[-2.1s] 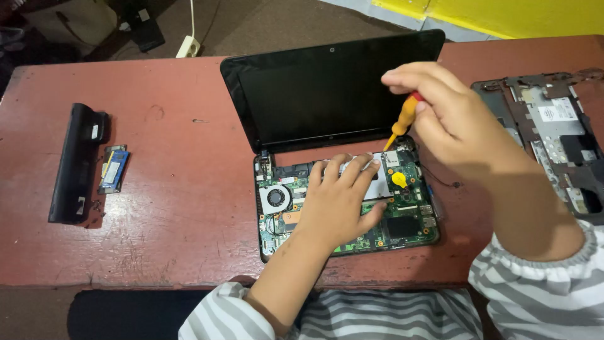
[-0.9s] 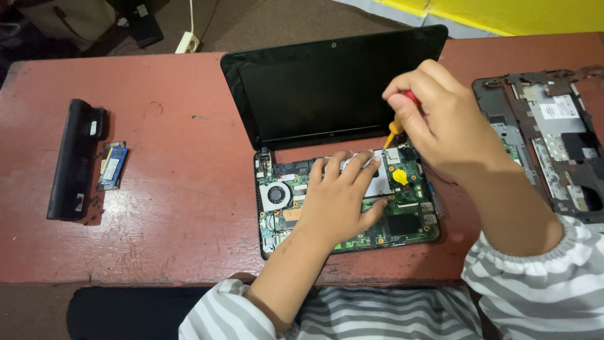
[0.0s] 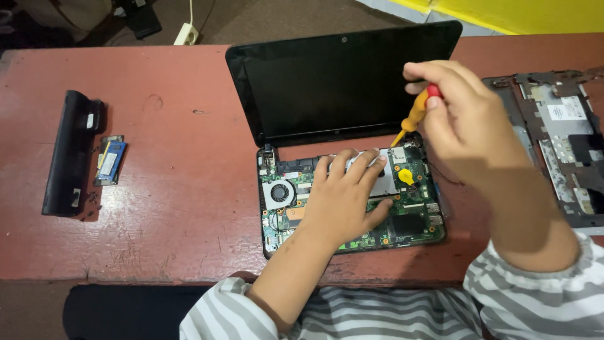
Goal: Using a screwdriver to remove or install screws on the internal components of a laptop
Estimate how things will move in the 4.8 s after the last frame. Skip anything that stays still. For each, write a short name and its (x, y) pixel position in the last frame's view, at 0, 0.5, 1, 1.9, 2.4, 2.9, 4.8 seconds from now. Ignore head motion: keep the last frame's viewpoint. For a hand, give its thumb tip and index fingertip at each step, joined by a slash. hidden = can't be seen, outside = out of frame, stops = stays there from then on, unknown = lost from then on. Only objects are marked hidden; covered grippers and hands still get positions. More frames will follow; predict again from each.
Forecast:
yellow screwdriver with red cap: (414, 117) (418, 118) (415, 122) (414, 123) (412, 120) (415, 115) (513, 188)
left hand: (391, 202)/(381, 161) (391, 201)/(381, 161) (391, 202)/(381, 161) (392, 201)/(382, 160) (391, 201)/(380, 159) (391, 202)/(380, 160) (166, 175)/(157, 164)
right hand: (438, 98)/(408, 72) (416, 91)/(414, 87) (415, 99)/(412, 92) (404, 100)/(410, 97) (413, 100)/(404, 85) (436, 91)/(411, 72) (523, 192)/(525, 185)

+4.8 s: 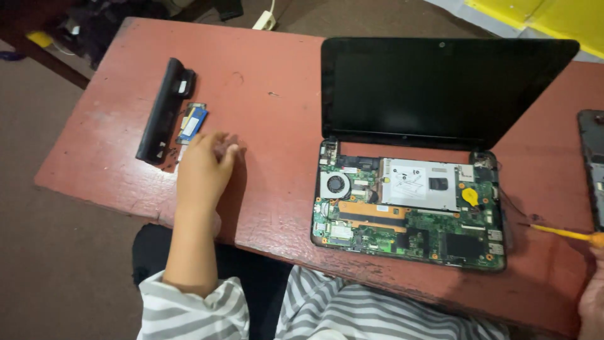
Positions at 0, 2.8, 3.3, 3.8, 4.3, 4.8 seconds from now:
yellow screwdriver with red cap: (583, 237) hidden (524, 204) (494, 204) (490, 201) (497, 195)
left hand: (233, 148)/(226, 136) (458, 265)/(447, 196) (451, 284)/(440, 204) (451, 280)/(441, 204) stops

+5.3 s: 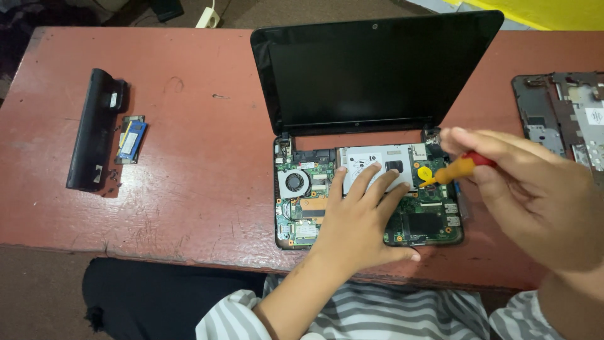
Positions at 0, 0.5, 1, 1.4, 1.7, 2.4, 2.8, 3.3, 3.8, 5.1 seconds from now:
right hand: (478, 161)/(451, 133) (473, 157)/(452, 135) (455, 156)/(454, 149) (479, 159)/(451, 131) (456, 149)/(463, 145) (447, 160)/(459, 148) (469, 164)/(460, 141) (489, 154)/(457, 131) (460, 161)/(459, 148) (450, 162)/(456, 151)

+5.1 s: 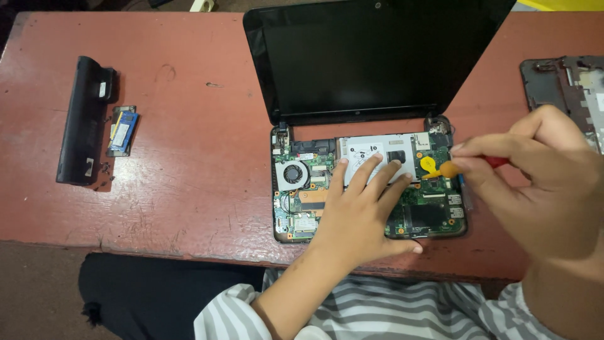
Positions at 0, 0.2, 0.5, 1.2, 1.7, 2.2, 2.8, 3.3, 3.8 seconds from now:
yellow screwdriver with red cap: (452, 169) (464, 159) (456, 168) (453, 171) (453, 169) (453, 169) (457, 170) (452, 170) (460, 165)
right hand: (456, 152)/(463, 141) (488, 149)/(470, 121) (472, 159)/(471, 141) (462, 157)/(471, 146) (464, 163)/(460, 146) (458, 157)/(468, 143) (455, 161)/(459, 150) (445, 164)/(466, 155) (482, 156)/(472, 127)

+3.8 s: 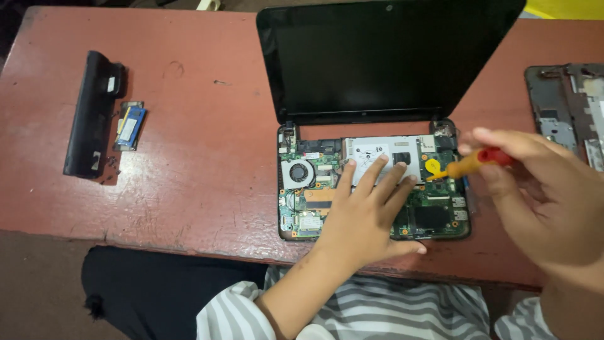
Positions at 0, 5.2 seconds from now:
left hand: (426, 250)/(410, 178) (316, 257)/(304, 242)

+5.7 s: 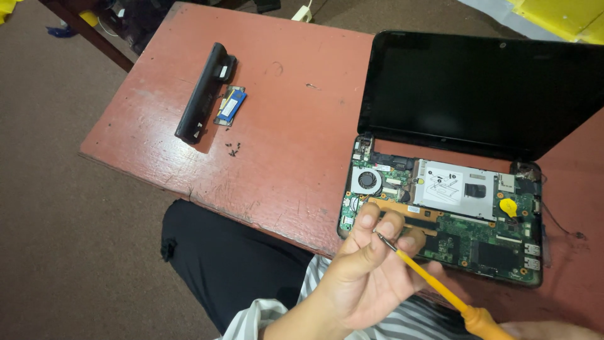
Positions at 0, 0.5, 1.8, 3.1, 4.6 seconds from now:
yellow screwdriver with red cap: hidden (424, 326) (478, 232) (433, 180) (385, 179)
small black screw: (379, 236) (345, 264) hidden hidden hidden
left hand: (376, 241)/(367, 230) (346, 264)/(341, 260) (354, 205)/(350, 204) stops

